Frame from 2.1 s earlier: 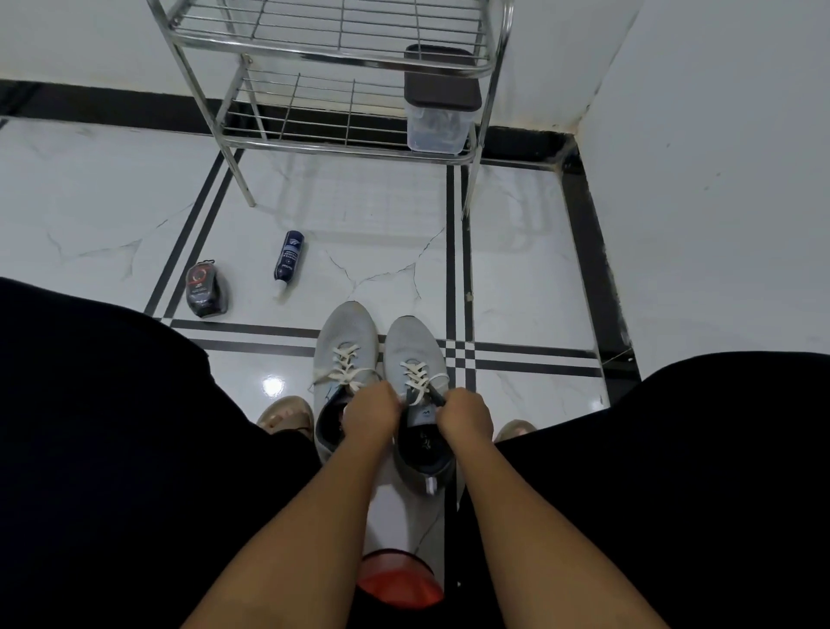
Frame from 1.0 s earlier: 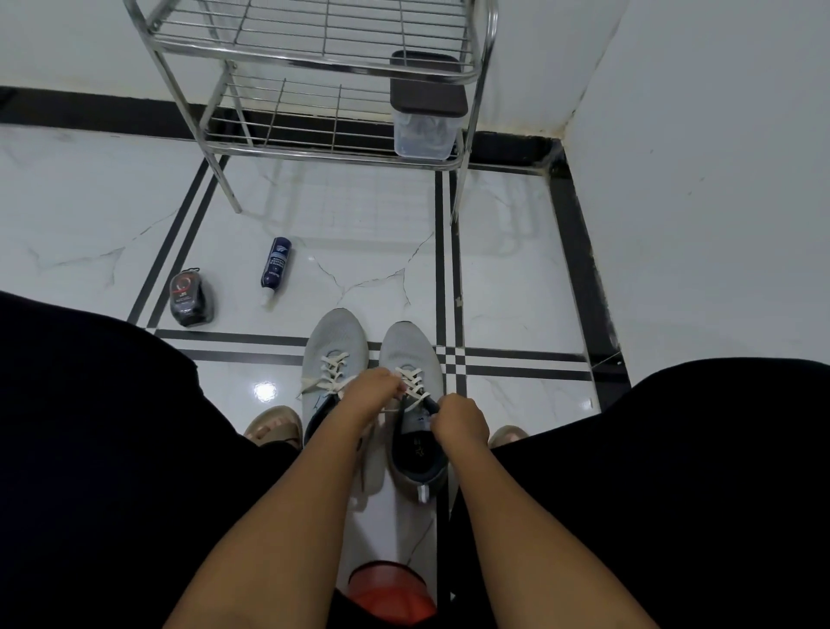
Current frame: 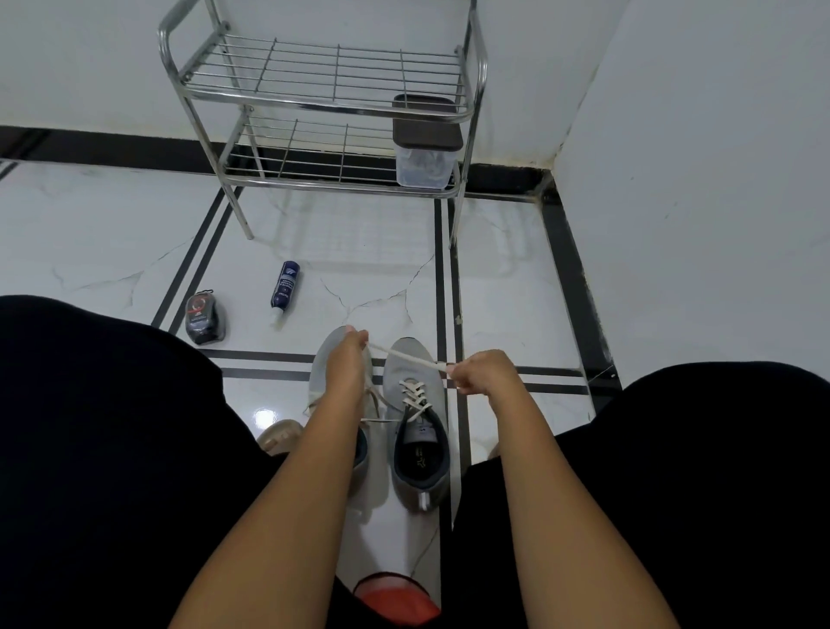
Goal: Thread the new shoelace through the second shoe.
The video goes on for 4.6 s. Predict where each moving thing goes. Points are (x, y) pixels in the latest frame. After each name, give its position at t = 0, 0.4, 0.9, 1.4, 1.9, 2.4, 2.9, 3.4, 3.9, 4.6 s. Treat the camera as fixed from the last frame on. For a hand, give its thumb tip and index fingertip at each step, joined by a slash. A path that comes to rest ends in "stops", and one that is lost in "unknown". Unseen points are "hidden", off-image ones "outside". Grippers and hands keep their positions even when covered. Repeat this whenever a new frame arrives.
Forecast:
left hand: (366, 335)/(367, 337) (394, 366)/(395, 369) (425, 403)/(421, 408) (423, 409)/(423, 415) (389, 418)/(378, 398) (399, 413)/(383, 413) (399, 407)/(399, 420) (384, 415)/(378, 420) (422, 336)/(410, 358) (446, 268)/(437, 274)
right hand: (446, 373)/(451, 378) (451, 364)/(437, 366) (435, 429)/(434, 424) (441, 427)/(433, 426) (448, 419)/(439, 417) (465, 385)/(461, 394) (444, 411)/(446, 406) (449, 416)/(453, 419) (458, 296)/(443, 292) (454, 264)/(455, 259)

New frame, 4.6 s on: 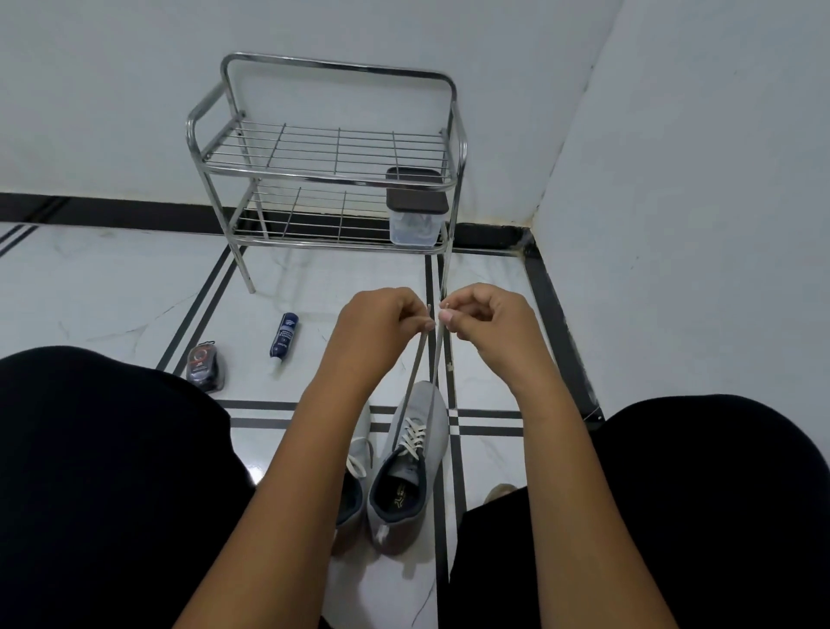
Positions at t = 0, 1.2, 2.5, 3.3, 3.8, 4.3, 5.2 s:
left hand: (433, 316)/(425, 321) (442, 332)/(437, 336) (381, 345)/(427, 386) (327, 412)/(294, 387) (357, 434)/(359, 436) (385, 442)/(381, 452) (381, 430)/(388, 431)
right hand: (440, 312)/(441, 308) (436, 315)/(433, 310) (423, 363)/(418, 371) (481, 443)/(500, 446) (457, 462)/(462, 458) (438, 447)/(441, 456) (453, 432)/(444, 432)

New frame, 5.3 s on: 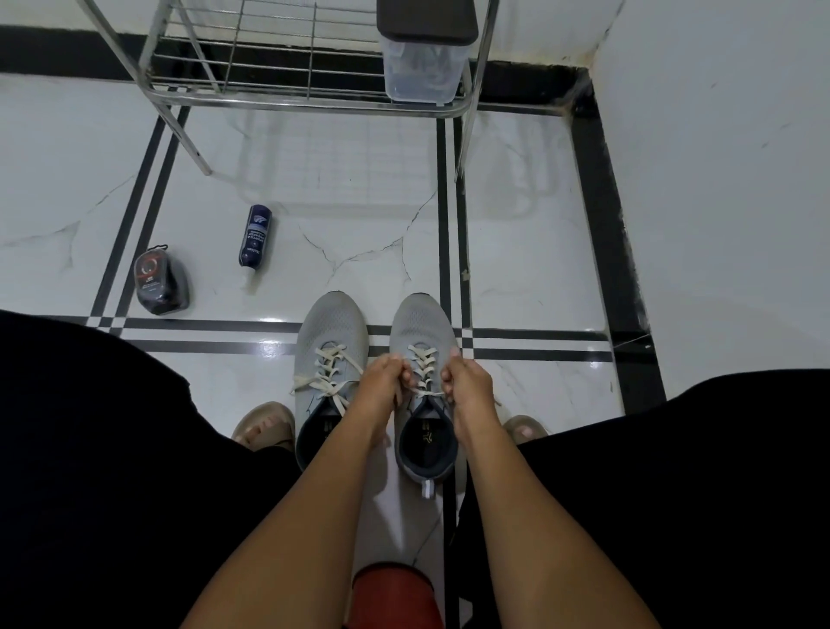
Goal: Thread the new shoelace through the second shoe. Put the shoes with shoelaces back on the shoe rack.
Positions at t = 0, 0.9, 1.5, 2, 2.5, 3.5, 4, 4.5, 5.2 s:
grey sneaker: (424, 385) (424, 385) (424, 385) (424, 385) (424, 385) (424, 385) (424, 385) (404, 387) (402, 339)
grey sneaker: (329, 381) (329, 381) (329, 381) (329, 381) (329, 381) (329, 381) (329, 381) (322, 401) (331, 348)
white shoelace: (423, 376) (422, 370) (424, 371) (416, 374) (415, 377) (412, 385) (411, 385) outside outside
left hand: (397, 354)/(408, 366) (421, 372)/(418, 362) (430, 367)/(428, 381) (413, 382)/(414, 379) (403, 371)/(420, 371) (368, 374)/(373, 384) (371, 359)/(377, 366) (292, 443)/(287, 438) (313, 383)/(316, 394)
right hand: (453, 355)/(446, 369) (433, 373)/(436, 361) (434, 372)/(423, 364) (413, 371)/(411, 376) (430, 384)/(426, 384) (459, 392)/(466, 407) (459, 377)/(452, 397) (439, 434)/(445, 425) (436, 370)/(434, 378)

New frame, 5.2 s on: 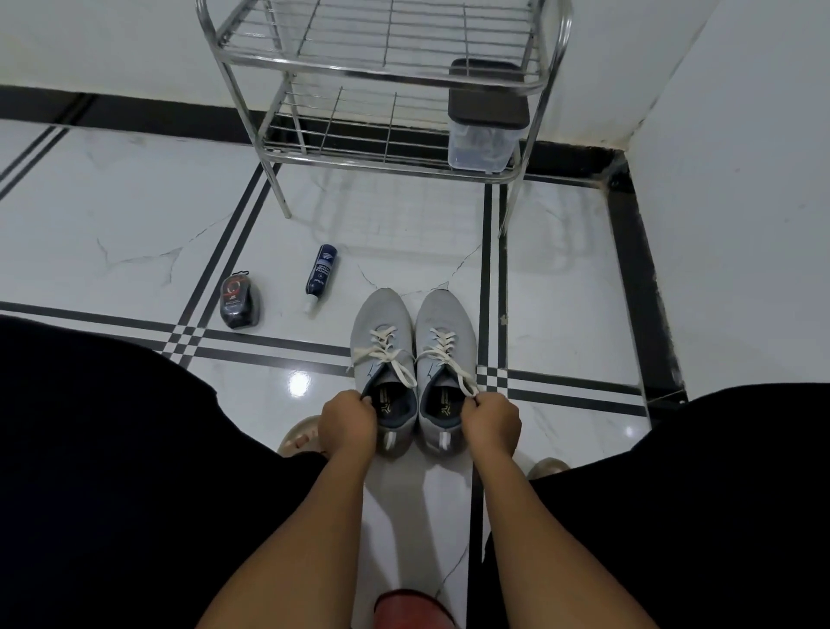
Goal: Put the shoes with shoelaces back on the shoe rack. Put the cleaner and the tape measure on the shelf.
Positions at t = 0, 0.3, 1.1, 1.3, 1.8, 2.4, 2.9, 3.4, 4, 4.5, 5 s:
grey sneaker: (445, 367) (448, 314) (391, 0) (389, 12) (373, 10) (372, 0) (375, 8) stops
grey sneaker: (384, 366) (375, 305) (304, 25) (311, 30) (301, 13) (306, 8) (306, 8) (310, 18) stops
dark blue cleaner spray bottle: (320, 274) (320, 274) (320, 274) (320, 274) (320, 274) (320, 274) (320, 274) (320, 274) (324, 276) (312, 239) (318, 51)
grey and black tape measure with red label: (237, 300) (237, 300) (237, 300) (237, 300) (237, 300) (237, 300) (237, 300) (237, 300) (238, 289) (235, 263) (183, 48)
left hand: (361, 399)/(362, 410) (345, 338)/(348, 357) outside outside outside (312, 23)/outside (305, 14)/(263, 1) (235, 148)/(230, 160) (263, 299)/(231, 295) (252, 275)/(222, 266) (202, 68)/(172, 52)
right hand: (473, 400)/(470, 408) (484, 345)/(480, 368) outside outside/(429, 3) outside (347, 4)/outside (345, 6)/outside (294, 164)/(310, 176) (339, 290)/(320, 282) (301, 248)/(306, 234) (278, 31)/(315, 6)

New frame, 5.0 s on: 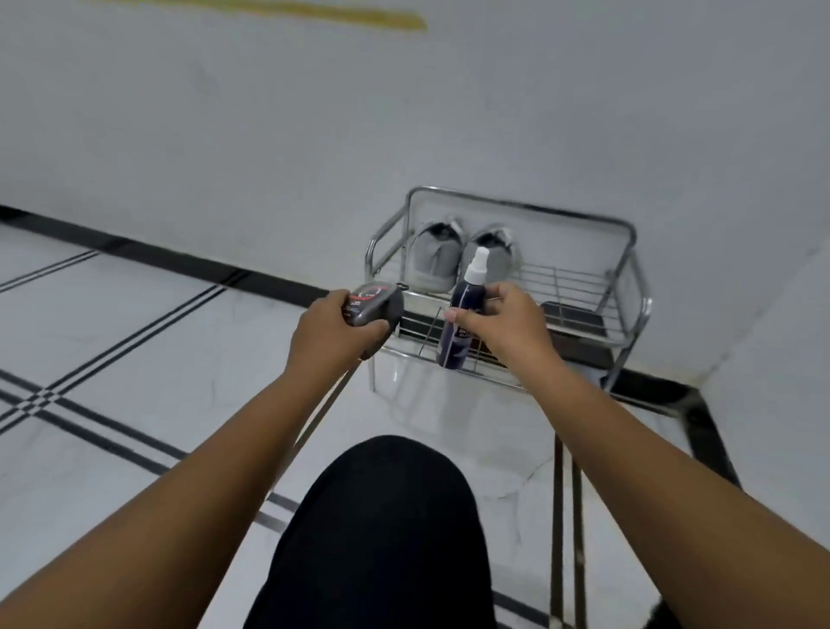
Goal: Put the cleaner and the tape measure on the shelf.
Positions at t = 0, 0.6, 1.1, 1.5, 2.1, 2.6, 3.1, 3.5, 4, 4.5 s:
dark blue cleaner spray bottle: (463, 315) (552, 195) (602, 77) outside outside outside outside outside outside outside
grey and black tape measure with red label: (373, 306) (504, 175) (560, 5) outside hidden outside outside outside outside outside
left hand: (385, 323)/(366, 307) (493, 199)/(471, 176) (537, 73)/(508, 54) outside outside outside outside outside outside outside
right hand: (445, 309)/(472, 294) (546, 185)/(562, 167) (604, 51)/(616, 39) outside outside outside outside outside outside outside

